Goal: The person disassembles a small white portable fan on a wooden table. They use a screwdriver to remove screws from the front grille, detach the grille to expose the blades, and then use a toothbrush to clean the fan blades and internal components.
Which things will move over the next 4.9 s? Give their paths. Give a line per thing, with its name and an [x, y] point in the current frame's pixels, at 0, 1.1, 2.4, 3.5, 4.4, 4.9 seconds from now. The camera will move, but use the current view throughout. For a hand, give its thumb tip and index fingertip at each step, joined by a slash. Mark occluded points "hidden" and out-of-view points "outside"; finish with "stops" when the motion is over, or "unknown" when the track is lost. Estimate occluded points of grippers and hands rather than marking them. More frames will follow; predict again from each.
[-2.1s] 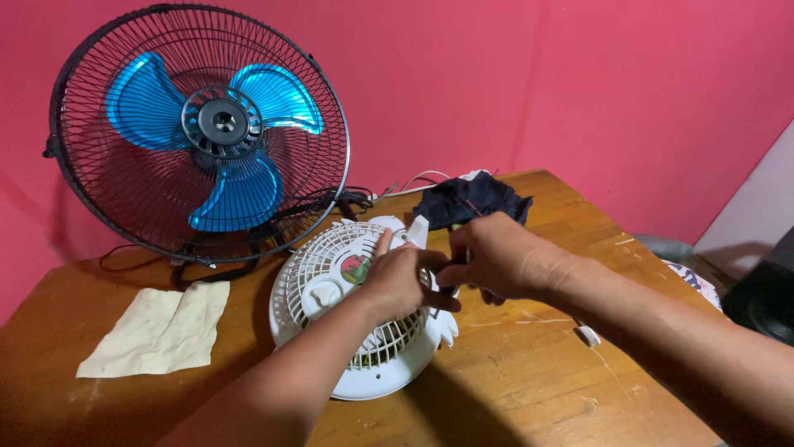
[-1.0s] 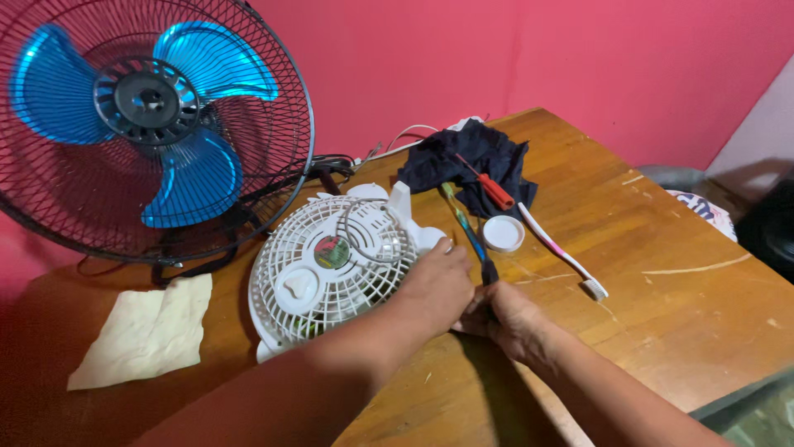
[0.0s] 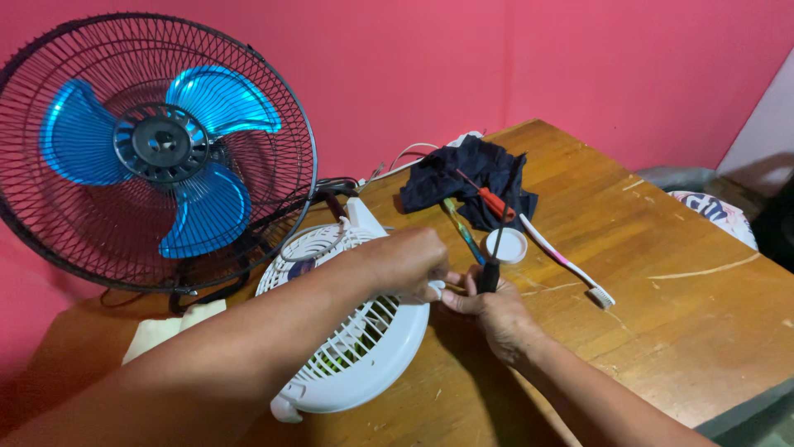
black-handled screwdriver: [491, 266] [475, 267] [484, 332] [434, 332] [396, 343] [402, 335]
white fan housing with blades: [345, 310] [346, 314] [336, 303] [338, 305] [330, 306] [325, 306]
left hand: [426, 297]/[428, 283] [430, 288]/[431, 274] [406, 267]/[381, 228] [402, 271]/[380, 232] [395, 274]/[379, 233] [391, 263]/[375, 237]
right hand: [448, 297]/[473, 291] [437, 295]/[461, 292] [482, 341]/[504, 330] [421, 342]/[450, 325] [392, 326]/[402, 309] [401, 322]/[434, 321]

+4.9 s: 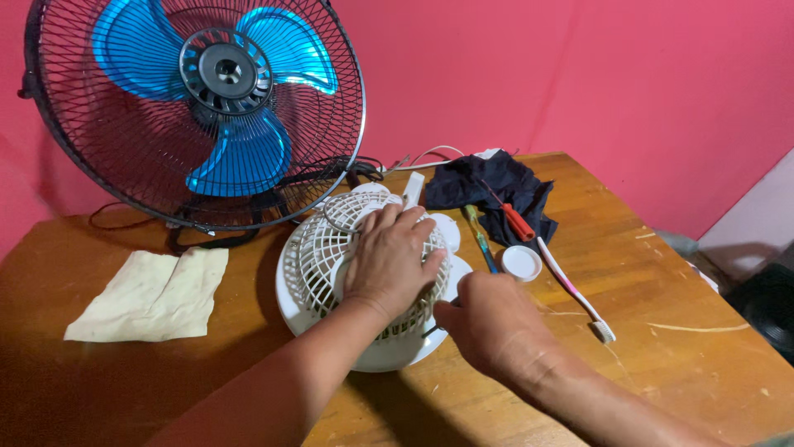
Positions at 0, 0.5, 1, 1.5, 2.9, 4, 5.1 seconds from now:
black-handled screwdriver: [438, 325] [440, 320] [430, 330] [430, 335] [439, 318] [441, 333] [439, 301]
left hand: [441, 254]/[429, 226] [426, 282]/[445, 273] [416, 320]/[434, 258] [419, 318]/[437, 296] [431, 339]/[429, 299] [432, 355]/[436, 323] [424, 315]/[434, 286]
right hand: [441, 312]/[471, 319] [442, 332]/[441, 305] [430, 300]/[433, 259] [412, 290]/[447, 277] [427, 294]/[488, 309] [446, 348]/[442, 325] [425, 284]/[465, 288]

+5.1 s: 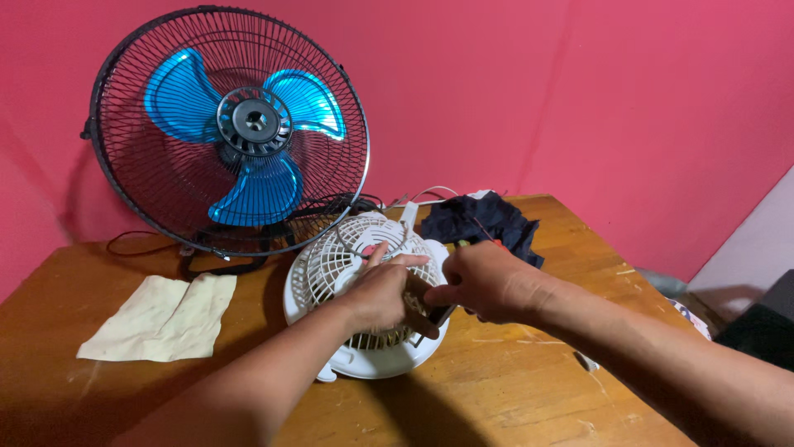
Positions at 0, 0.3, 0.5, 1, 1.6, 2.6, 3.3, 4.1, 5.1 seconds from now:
left hand: [423, 333]/[431, 307] [426, 346]/[434, 314] [433, 339]/[424, 308] [436, 335]/[435, 287] [434, 342]/[435, 305] [430, 347]/[437, 308] [429, 345]/[438, 310] [424, 348]/[436, 318] [428, 344]/[432, 309]
right hand: [425, 300]/[459, 305] [434, 325]/[428, 305] [438, 308]/[454, 291] [443, 308]/[451, 298] [435, 304]/[461, 297] [429, 308]/[449, 301] [433, 322]/[416, 299] [432, 320]/[408, 296] [430, 317]/[421, 291]

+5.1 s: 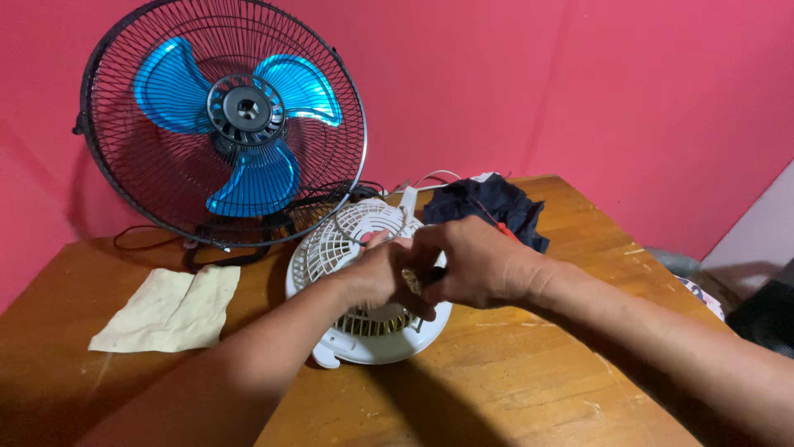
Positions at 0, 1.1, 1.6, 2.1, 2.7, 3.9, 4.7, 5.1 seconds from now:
black-handled screwdriver: [429, 286] [430, 299] [424, 298] [516, 254] [511, 324] stops
white fan housing with blades: [368, 283] [367, 283] [364, 286] [372, 282] [378, 275] [395, 275] stops
left hand: [427, 325]/[431, 290] [425, 326]/[432, 295] [424, 333]/[435, 289] [407, 284]/[418, 246] [351, 362]/[324, 340] [364, 333]/[352, 340] [354, 352]/[380, 354] [351, 354]/[370, 348]
right hand: [428, 298]/[418, 272] [432, 295]/[419, 280] [432, 297]/[411, 294] [539, 236]/[552, 255] [510, 344]/[531, 330] [397, 354]/[392, 351] [371, 371]/[388, 363] [363, 365]/[365, 304]

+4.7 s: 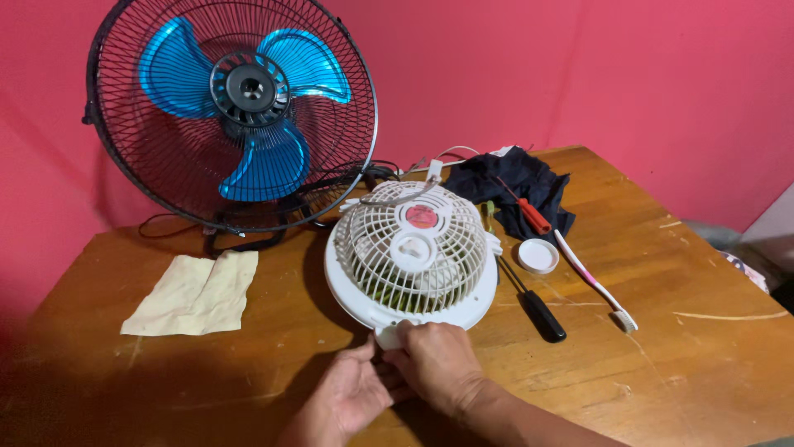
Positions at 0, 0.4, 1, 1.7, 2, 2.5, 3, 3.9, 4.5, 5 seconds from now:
white fan housing with blades: [412, 258] [409, 256] [402, 258] [405, 261] [401, 261] [402, 266] [389, 264] [375, 291] [374, 300] [369, 297]
left hand: [374, 334]/[400, 336] [371, 336]/[390, 330] [363, 337]/[385, 338] [340, 323]/[368, 333] [346, 327]/[335, 321] [318, 293]/[342, 288] [301, 294]/[320, 293] [276, 295]/[303, 298] [273, 275]/[305, 279] [267, 276]/[301, 280]
right hand: [390, 353]/[407, 346] [381, 348]/[381, 287] [395, 250]/[401, 234] [388, 232]/[395, 216] [383, 226]/[392, 213] [368, 227]/[382, 216] [503, 279]/[499, 280] [483, 258]/[471, 274] [478, 265]/[447, 275] [474, 280]/[451, 287]

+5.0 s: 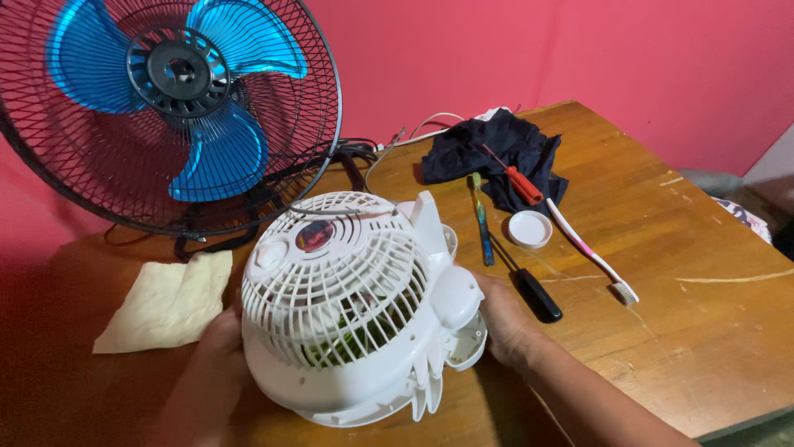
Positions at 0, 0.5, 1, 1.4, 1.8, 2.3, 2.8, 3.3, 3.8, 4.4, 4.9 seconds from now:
white fan housing with blades: [347, 298] [342, 279] [345, 285] [323, 249] [360, 215] [348, 215] [345, 288] [341, 288] [340, 288] [344, 297] [351, 303]
white and green front grille: [360, 404] [360, 404] [360, 404] [360, 404] [360, 404] [360, 404] [360, 404] [360, 404] [360, 404] [344, 443] [375, 423]
left hand: [236, 285]/[276, 283] [229, 267]/[276, 265] [202, 260]/[257, 248] [137, 195]/[192, 209] [191, 128]/[220, 205] [170, 144]/[199, 195] [207, 223]/[216, 226] [220, 251]/[257, 240] [216, 265]/[229, 272] [205, 279]/[220, 282] [208, 290]/[210, 290]
right hand: [461, 270]/[437, 279] [508, 225]/[488, 230] [506, 259]/[484, 262] [463, 256]/[435, 259] [438, 237]/[403, 232] [455, 207]/[423, 216] [453, 219]/[438, 214] [454, 205]/[435, 199] [491, 237]/[481, 241] [385, 410]/[398, 370] [398, 381]/[400, 350]

